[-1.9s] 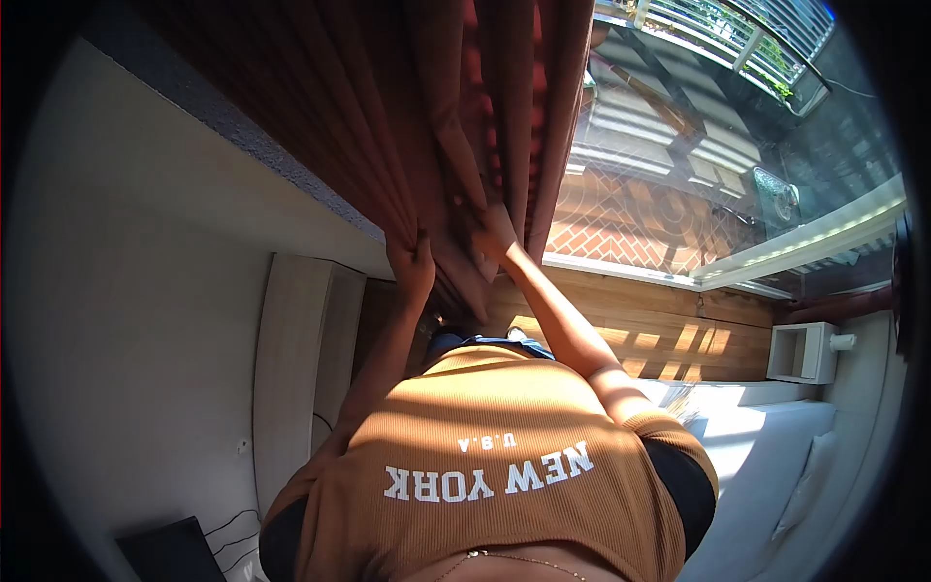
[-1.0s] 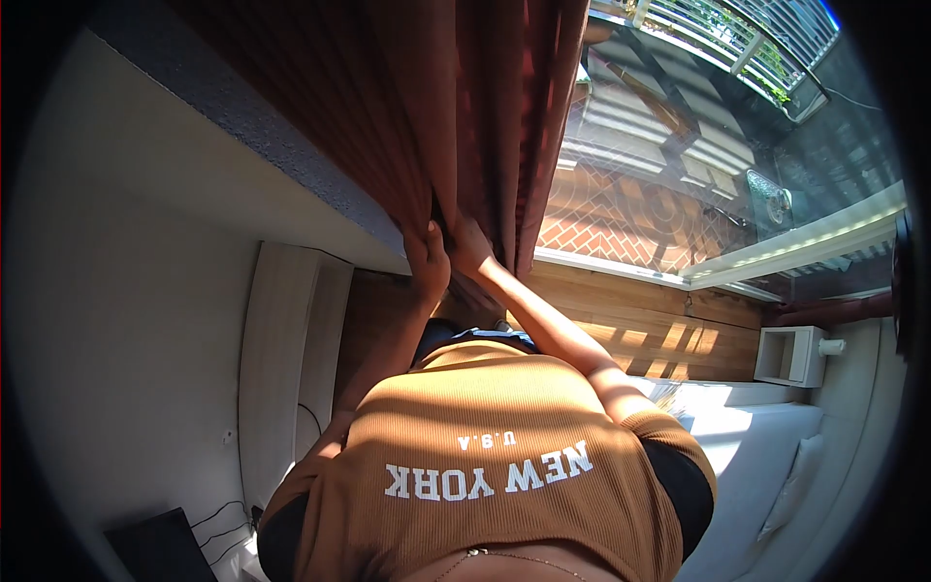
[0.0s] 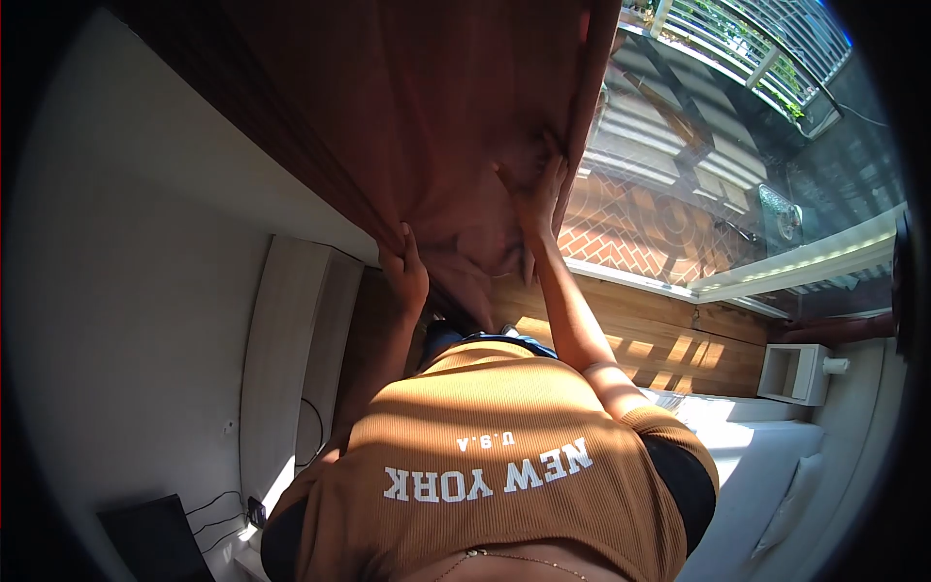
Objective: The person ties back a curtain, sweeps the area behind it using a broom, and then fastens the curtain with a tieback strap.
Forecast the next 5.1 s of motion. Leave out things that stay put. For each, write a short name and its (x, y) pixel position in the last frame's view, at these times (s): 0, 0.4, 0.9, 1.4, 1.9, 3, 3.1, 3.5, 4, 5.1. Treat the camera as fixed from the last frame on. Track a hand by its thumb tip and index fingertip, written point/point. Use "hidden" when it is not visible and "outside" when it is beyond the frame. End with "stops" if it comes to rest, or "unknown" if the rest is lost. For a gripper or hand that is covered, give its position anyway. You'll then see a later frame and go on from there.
dark red curtain: (422, 116) (434, 108) (421, 112) (435, 119) (452, 123) (439, 115) (431, 120) (439, 123) (437, 122) (451, 113)
left hand: (407, 229)/(392, 213) (404, 221)/(388, 205) (416, 212)/(402, 197) (445, 217)/(427, 199) (452, 229)/(442, 204) (440, 220)/(428, 205) (439, 223)/(425, 205) (412, 224)/(393, 205) (438, 223)/(421, 200) (453, 219)/(432, 196)
right hand: (488, 171)/(545, 134) (463, 193)/(512, 135) (471, 207)/(480, 179) (471, 219)/(474, 188) (462, 239)/(465, 196) (497, 190)/(513, 147) (492, 198)/(492, 172) (528, 206)/(513, 191) (492, 226)/(483, 193) (523, 177)/(542, 163)

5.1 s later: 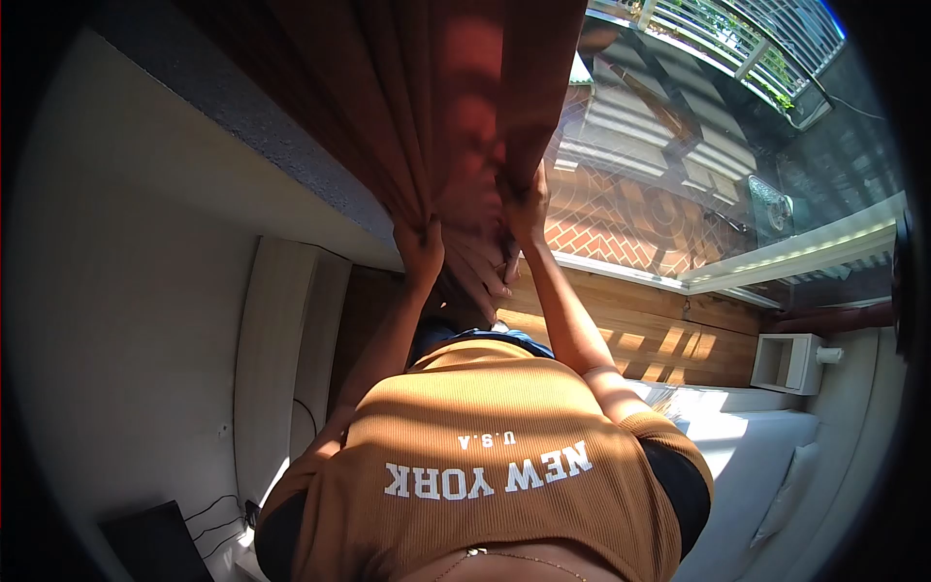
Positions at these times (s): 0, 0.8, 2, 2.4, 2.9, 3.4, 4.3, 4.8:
dark red curtain: (429, 109) (403, 112) (473, 73) (450, 83) (407, 111) (387, 118) (408, 98) (465, 56)
dark red tieback strap: hidden (386, 199) (387, 194) (393, 201) (408, 214) (435, 242) (451, 186) hidden
left hand: (433, 217)/(411, 194) (456, 216)/(436, 190) (409, 202)/(402, 189) (406, 219)/(405, 206) (433, 192)/(406, 179) (415, 198)/(414, 195) (401, 211)/(396, 194) (415, 210)/(408, 190)
right hand: (503, 172)/(523, 157) (442, 249)/(437, 197) (448, 166)/(456, 151) (431, 184)/(444, 164) (414, 218)/(413, 196) (438, 253)/(446, 233) (480, 128)/(477, 128) unknown

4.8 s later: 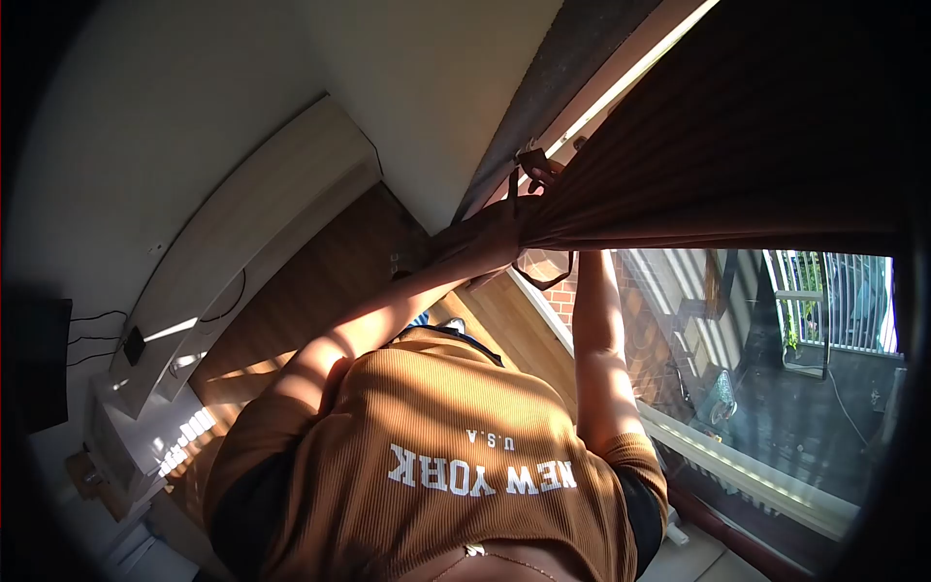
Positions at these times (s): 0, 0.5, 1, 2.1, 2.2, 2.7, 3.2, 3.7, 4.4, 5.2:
dark red curtain: (684, 175) (675, 166) (671, 174) (644, 181) (643, 180) (641, 179) (647, 182) (650, 178) (660, 181) (619, 198)
dark red tieback strap: hidden hidden hidden (494, 252) (493, 253) (489, 250) (493, 251) (494, 252) (506, 258) (520, 239)
left hand: (529, 234)/(536, 211) (535, 234)/(527, 198) (534, 239)/(528, 197) (518, 174)/(511, 173) (516, 174)/(510, 173) (516, 175)/(513, 173) (521, 170)/(515, 171) (518, 164)/(512, 168) (516, 165)/(510, 168) (504, 200)/(502, 182)

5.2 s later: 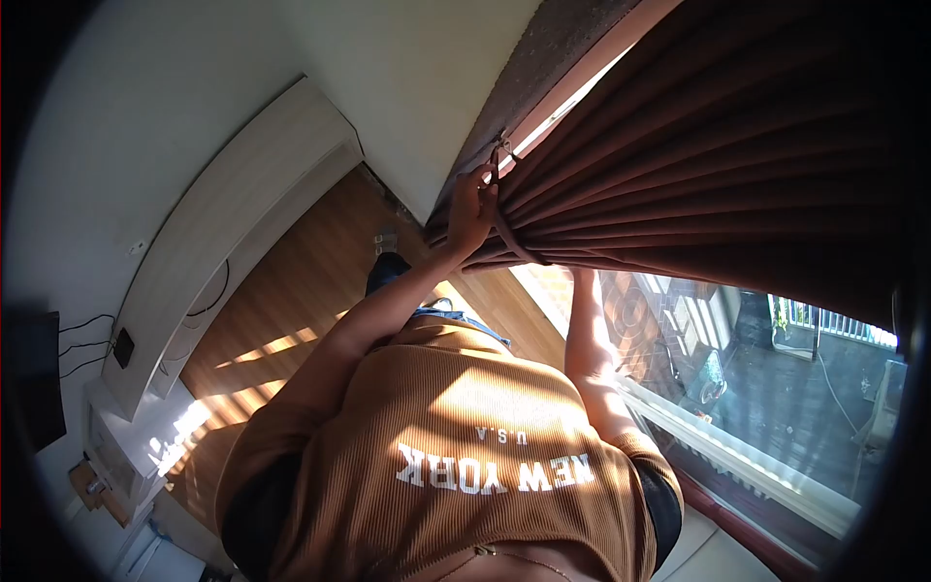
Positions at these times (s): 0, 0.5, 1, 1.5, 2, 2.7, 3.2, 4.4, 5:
dark red tieback strap: (512, 242) (541, 247) (531, 238) (514, 229) (509, 249) (515, 217) stops
stick broom with pink handle: hidden hidden hidden hidden (538, 482) (538, 482) (531, 492) (481, 357) (539, 428)
left hand: (493, 188)/(491, 170) (512, 218)/(517, 192) (508, 185)/(504, 164) (487, 209)/(488, 191) (479, 230)/(468, 203) (508, 251)/(501, 251) (447, 307)/(439, 297) (290, 266)/(292, 267) (341, 248)/(344, 245)
right hand: (569, 219)/(583, 206) (546, 261)/(572, 238) (567, 249)/(571, 248) (535, 243)/(549, 233) (529, 265)/(529, 263) (457, 457)/(455, 456) (429, 472)/(436, 485) (488, 406)/(502, 398) (479, 469)/(492, 472)

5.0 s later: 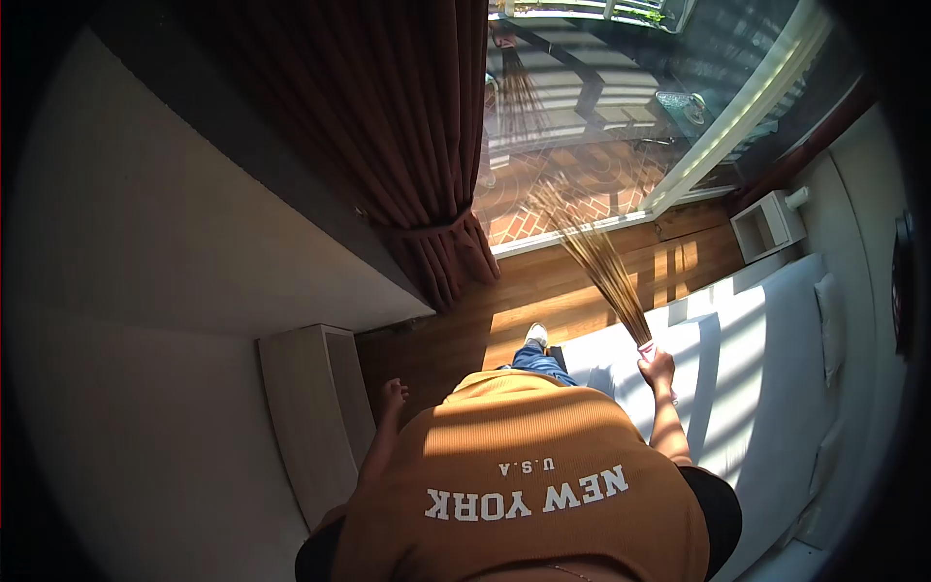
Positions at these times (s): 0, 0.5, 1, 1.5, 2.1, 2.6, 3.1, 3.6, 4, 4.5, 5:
stick broom with pink handle: (611, 284) (527, 148) (623, 173) (721, 241) (739, 216) (805, 194) (796, 178) (845, 150) (822, 171) (827, 192) (820, 202)
dark red curtain: (807, 145) (807, 145) (807, 145) (807, 145) (807, 145) (807, 145) (807, 145) (807, 145) (807, 145) (807, 145) (813, 101)
left hand: (400, 379)/(400, 376) (424, 222)/(421, 218) (555, 209)/(558, 222) (621, 218)/(612, 218) (655, 149)/(650, 158) (714, 139)/(708, 151) (757, 161)/(754, 167) (783, 146)/(779, 149) (769, 144)/(766, 148) (802, 149)/(800, 151) (807, 134)/(803, 134)
right hand: (646, 361)/(655, 350) (610, 226)/(619, 203) (657, 239)/(663, 231) (673, 347)/(682, 349) (671, 293)/(670, 302) (760, 257)/(764, 261) (763, 234)/(766, 239) (815, 198)/(814, 202) (799, 235)/(799, 240) (805, 242)/(805, 248) (801, 249)/(801, 253)

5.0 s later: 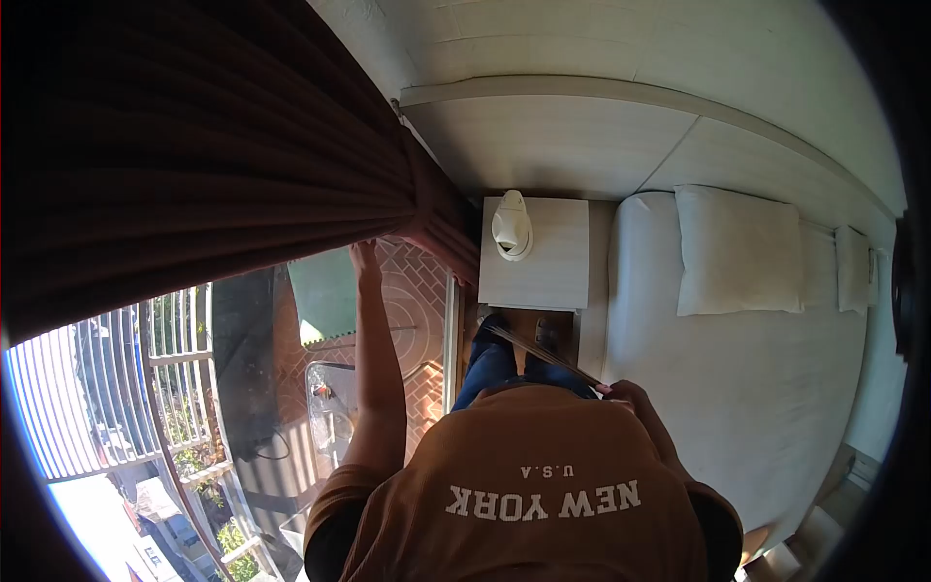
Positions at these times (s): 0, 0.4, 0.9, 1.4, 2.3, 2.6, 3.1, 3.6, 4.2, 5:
stick broom with pink handle: (550, 356) (547, 340) (547, 341) (549, 337) (552, 378) (547, 427) hidden (528, 451) (593, 461) (616, 534)
dark red curtain: (247, 160) (256, 208) (257, 202) (256, 256) (278, 365) (270, 403) (254, 390) (250, 396) (332, 398) (375, 424)
left hand: (354, 225)/(355, 220) (352, 195)/(356, 196) (354, 215)/(358, 217) (356, 285)/(358, 285) (345, 513)/(320, 501) (344, 578)/(320, 566) outside (323, 577)/(319, 563) (340, 545)/(336, 538) (353, 551)/(337, 553)
right hand: (604, 397)/(609, 399) (587, 409)/(591, 410) (576, 410)/(580, 412) (593, 400)/(601, 404) (595, 426)/(600, 418) (590, 482)/(591, 474) outside (584, 463)/(587, 453) (501, 518)/(507, 508) (529, 538)/(532, 534)

